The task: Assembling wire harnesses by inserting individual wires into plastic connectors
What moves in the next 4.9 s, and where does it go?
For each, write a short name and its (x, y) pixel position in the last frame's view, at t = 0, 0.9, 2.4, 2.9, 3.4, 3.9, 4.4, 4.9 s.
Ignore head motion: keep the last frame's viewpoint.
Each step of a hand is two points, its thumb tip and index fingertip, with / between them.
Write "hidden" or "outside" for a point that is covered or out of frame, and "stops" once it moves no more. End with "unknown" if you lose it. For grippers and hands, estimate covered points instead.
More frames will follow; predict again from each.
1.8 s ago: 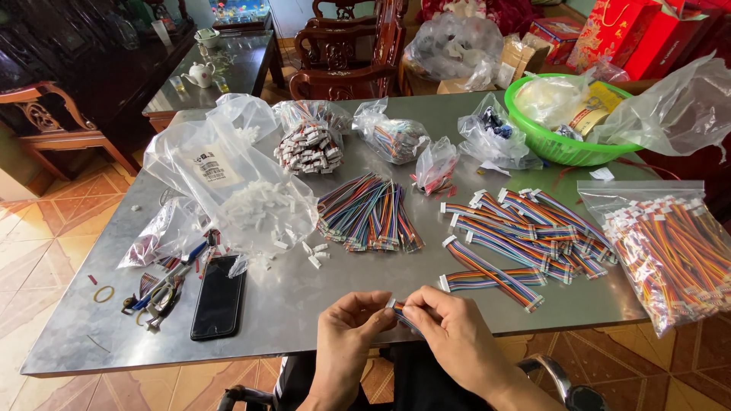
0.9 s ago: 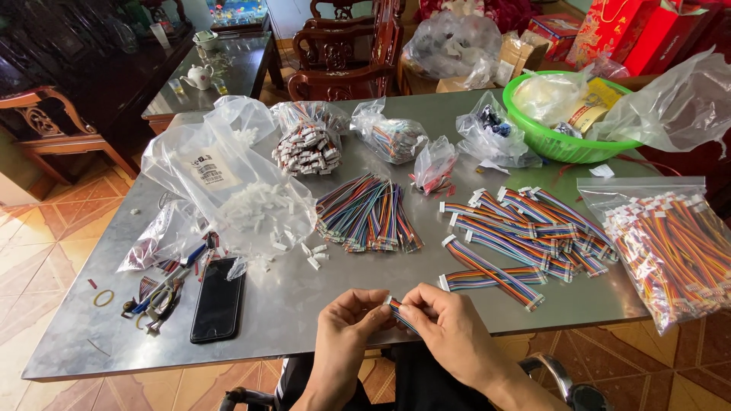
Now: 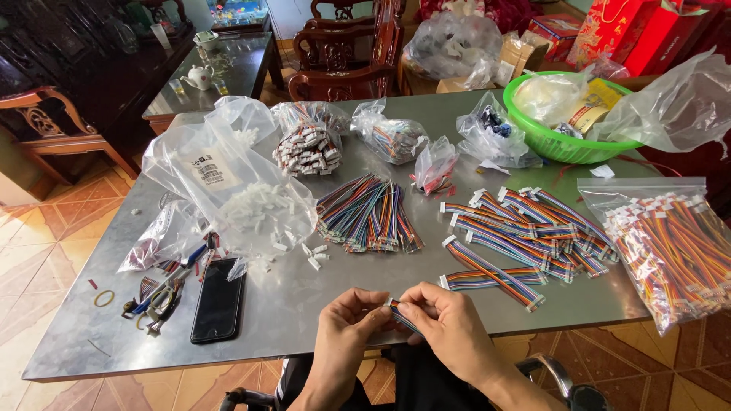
rainbow ribbon cable: (407, 320) (485, 254) stops
rainbow ribbon cable: hidden (383, 209) (407, 282) (416, 287) (427, 322) (417, 355) (428, 348) (437, 333)
left hand: (389, 309)/(387, 301) (388, 245)/(385, 242) (400, 314)/(381, 282) (403, 334)/(392, 291) (419, 374)/(406, 328) (400, 308)/(394, 317) (395, 300)/(387, 305) (319, 269)/(314, 269)
right hand: (401, 306)/(401, 316) (447, 278)/(458, 265) (405, 303)/(403, 309) (394, 315)/(394, 312) (419, 284)/(416, 283) (387, 322)/(387, 328) (393, 307)/(387, 312) (406, 300)/(404, 309)

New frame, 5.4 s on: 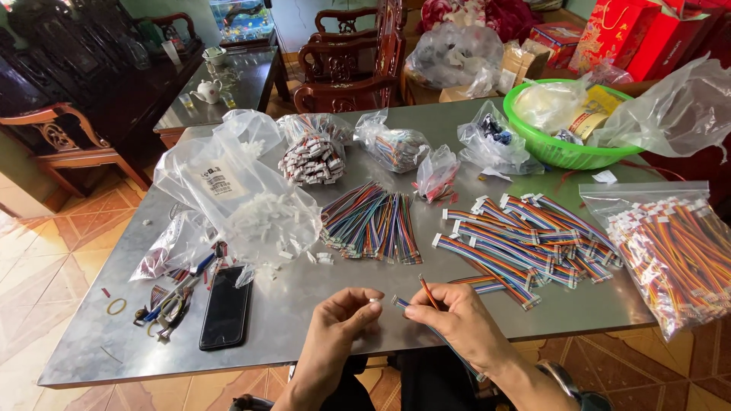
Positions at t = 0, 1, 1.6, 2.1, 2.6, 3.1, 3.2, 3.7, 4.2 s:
rainbow ribbon cable: (443, 337) (435, 332) (436, 331) (436, 330) (435, 331) (432, 328) (431, 328) (427, 327) (439, 321)
small white plastic connector: (373, 300) (386, 304) (390, 308) (388, 310) (390, 308) (391, 306) (392, 305) (392, 300) (425, 261)
left hand: (379, 305)/(382, 300) (381, 300)/(390, 293) (385, 303)/(394, 296) (386, 315)/(393, 300) (387, 316)/(394, 302) (386, 312)/(394, 299) (387, 311)/(394, 299) (389, 302)/(391, 319) (436, 349)/(424, 331)
right hand: (407, 308)/(415, 323) (400, 316)/(404, 329) (404, 316)/(421, 331) (406, 315)/(424, 332) (403, 312)/(410, 331) (402, 320)/(416, 334) (400, 318)/(415, 334) (397, 312)/(405, 331) (427, 277)/(422, 282)

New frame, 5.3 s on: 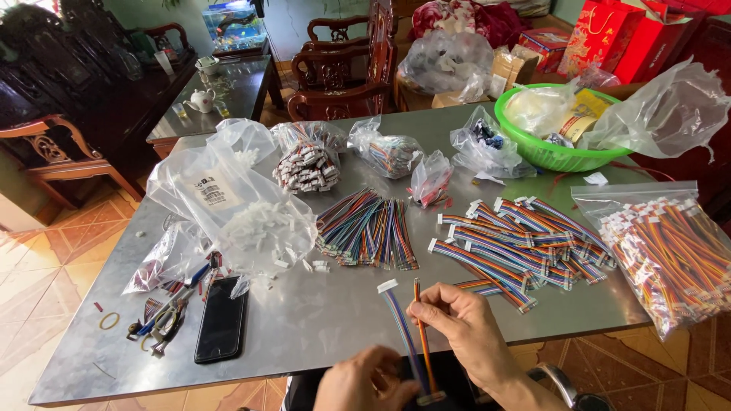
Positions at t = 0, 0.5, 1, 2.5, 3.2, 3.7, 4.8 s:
rainbow ribbon cable: (416, 340) (427, 377) (439, 362) (437, 370) (413, 339) (495, 252) (494, 256)
small white plastic connector: (387, 285) (384, 307) (382, 330) (393, 321) (393, 318) (450, 237) hidden
left hand: (418, 389)/(400, 370) (394, 322)/(388, 333) (387, 329)/(386, 324) (393, 329)/(391, 317) (391, 325)/(389, 316) (425, 263)/(400, 258) (433, 345)/(399, 323)
right hand: (412, 304)/(414, 317) (395, 340)/(406, 350) (407, 316)/(407, 329) (411, 322)/(417, 343) (400, 322)/(407, 335) (445, 268)/(457, 271) (408, 295)/(415, 304)

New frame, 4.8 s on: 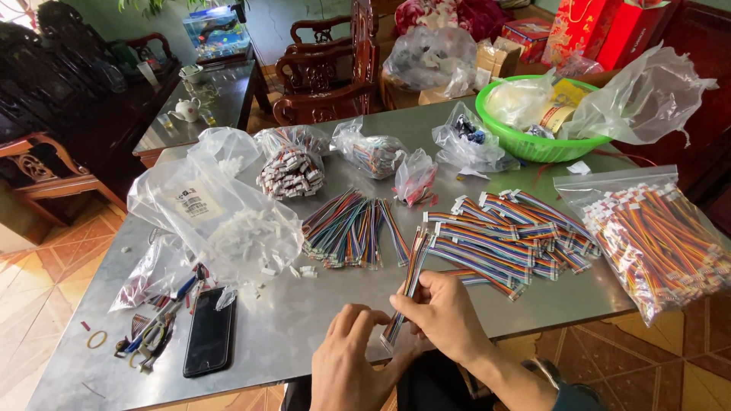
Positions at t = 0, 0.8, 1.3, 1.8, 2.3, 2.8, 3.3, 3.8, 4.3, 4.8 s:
rainbow ribbon cable: (408, 287) (383, 293) (400, 294) (414, 333) (400, 372) (407, 369) (411, 336) (422, 331) (423, 329) (413, 328)
small white plastic connector: hidden hidden hidden hidden hidden hidden hidden (289, 284) (324, 296) (364, 310)
left hand: (422, 346)/(387, 326) (383, 331)/(384, 341) (391, 347)/(390, 356) unknown
right hand: (394, 297)/(402, 305) (388, 323)/(386, 330) (379, 327)/(377, 330) (400, 296)/(403, 304) (370, 335)/(389, 353) (376, 338)/(388, 349) (375, 318)/(374, 331) (394, 305)/(395, 317) (393, 309)/(401, 323) (386, 315)/(390, 329)

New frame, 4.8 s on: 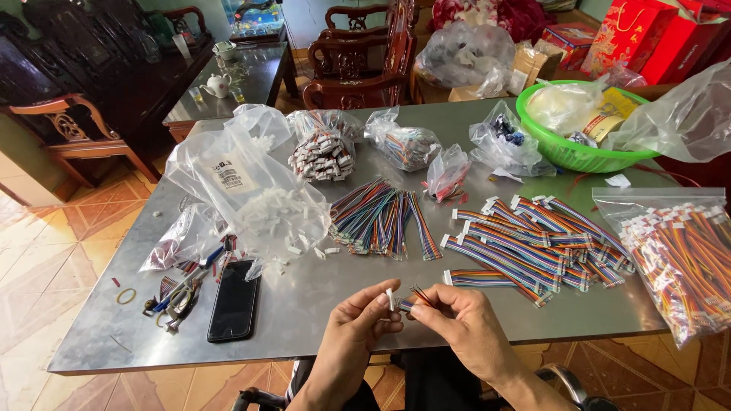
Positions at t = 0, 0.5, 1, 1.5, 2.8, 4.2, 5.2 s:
rainbow ribbon cable: (441, 322) (441, 323) (444, 326) (445, 326) (433, 323) (426, 330) (409, 295)
small white plastic connector: (391, 299) (394, 301) (396, 305) (397, 305) (395, 304) (402, 304) (401, 240)
left hand: (386, 297)/(397, 281) (389, 299)/(395, 289) (391, 302)/(399, 294) (393, 310)/(398, 295) (393, 312)/(397, 298) (394, 304)/(390, 322) (422, 348)/(414, 359)
right hand: (415, 306)/(416, 320) (412, 310)/(416, 323) (413, 311)/(422, 330) (416, 311)/(427, 329) (405, 315)/(411, 328) (402, 316)/(400, 327) (410, 332)/(414, 338)

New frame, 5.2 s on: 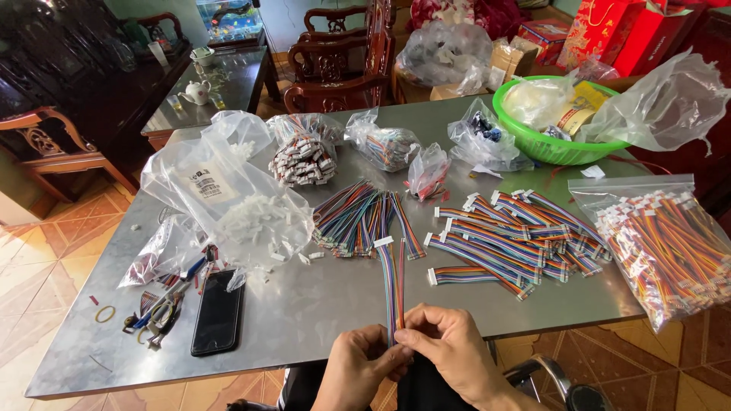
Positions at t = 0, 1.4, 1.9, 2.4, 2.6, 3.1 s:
rainbow ribbon cable: (394, 295) (434, 350) (432, 360) (432, 362) (433, 361) (428, 350)
small white plastic connector: (384, 241) (379, 314) (388, 310) stops
left hand: (410, 347)/(402, 358) (381, 315)/(387, 310) (381, 309)/(387, 304) (381, 309)/(388, 305) (383, 311)/(388, 306) (388, 316)/(387, 305)
right hand: (396, 332)/(400, 338) (405, 310)/(404, 317) (401, 316)/(404, 326) stops

